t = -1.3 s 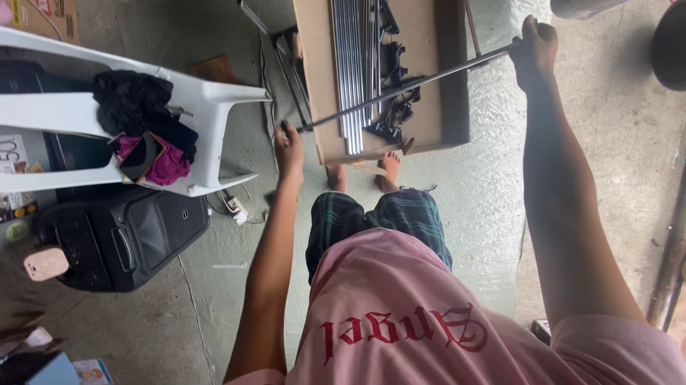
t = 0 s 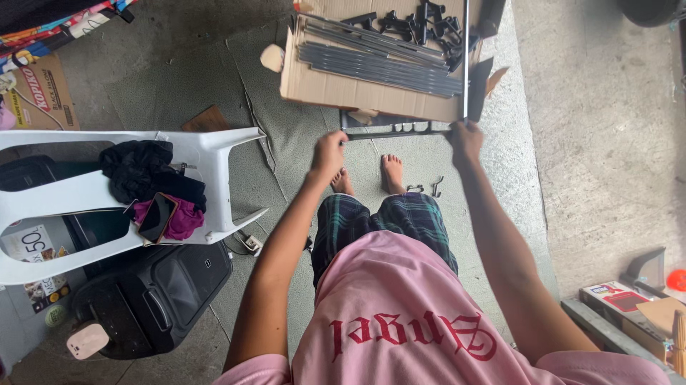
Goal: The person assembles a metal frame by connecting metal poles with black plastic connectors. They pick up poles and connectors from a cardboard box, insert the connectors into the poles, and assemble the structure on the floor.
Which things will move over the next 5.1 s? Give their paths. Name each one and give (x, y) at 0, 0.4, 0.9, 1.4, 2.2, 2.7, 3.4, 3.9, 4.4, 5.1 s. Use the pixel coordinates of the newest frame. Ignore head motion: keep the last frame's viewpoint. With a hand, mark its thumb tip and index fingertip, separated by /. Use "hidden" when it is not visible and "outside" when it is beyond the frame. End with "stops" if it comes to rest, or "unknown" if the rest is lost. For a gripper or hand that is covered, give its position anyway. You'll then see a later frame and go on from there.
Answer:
metal frame with black connectors: (429, 128) (468, 82) (463, 64) outside (346, 13) (344, 19) (351, 15) (359, 17) (350, 30) (345, 27)
cardboard box of poles and connectors: (386, 59) (383, 61) (374, 53) (386, 44) (353, 79) (351, 88) stops
chrome metal pole: hidden hidden hidden hidden hidden hidden (350, 108) (302, 114) (280, 51) (156, 12)
left hand: (342, 145)/(345, 140) (419, 166)/(423, 163) (377, 99)/(382, 94) (258, 21)/(256, 14) (286, 171)/(280, 173) (294, 180)/(285, 182) (299, 180)/(289, 180) (258, 88)/(250, 78) (275, 72)/(261, 56) (270, 72)/(258, 58)
right hand: (455, 122)/(453, 121) (506, 71)/(517, 58) (418, 145)/(420, 142) (448, 150)/(448, 148) (491, 103)/(487, 99) (392, 124)/(391, 120) (360, 141)/(366, 143) (365, 127)/(366, 131) (358, 48)/(359, 29) (241, 45)/(241, 38)

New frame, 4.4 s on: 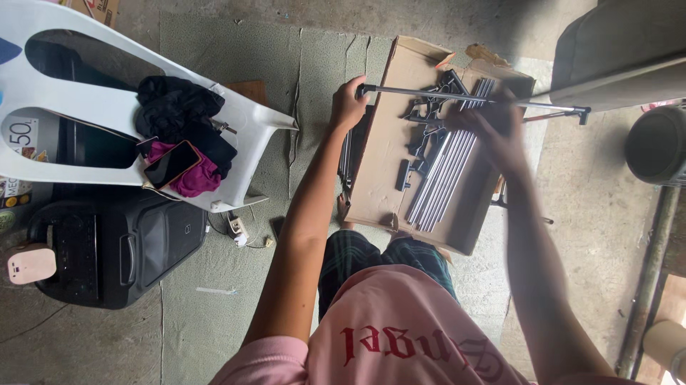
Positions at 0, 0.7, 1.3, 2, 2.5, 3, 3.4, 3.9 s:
metal frame with black connectors: (466, 98) (464, 94) (475, 104) (510, 80) (518, 81) (468, 100) (442, 113) (420, 108)
chrome metal pole: (485, 115) (386, 27) (377, 36) (372, 13) (366, 8) (305, 25) (293, 62) (293, 62)
chrome metal pole: hidden hidden hidden hidden (431, 165) (501, 190) outside (631, 122)
left hand: (366, 94)/(362, 75) (363, 93)/(359, 76) (365, 92)/(360, 82) (350, 40)/(352, 37) (349, 40)/(350, 38) (321, 70)/(313, 60) (467, 133)/(478, 116) (520, 125)/(527, 116)
right hand: (475, 119)/(482, 104) (368, 64)/(373, 59) (363, 93)/(365, 71) (425, 203)/(425, 200) (418, 197)/(422, 197) (476, 269)/(473, 262) (593, 149)/(600, 149) (561, 122)/(571, 119)

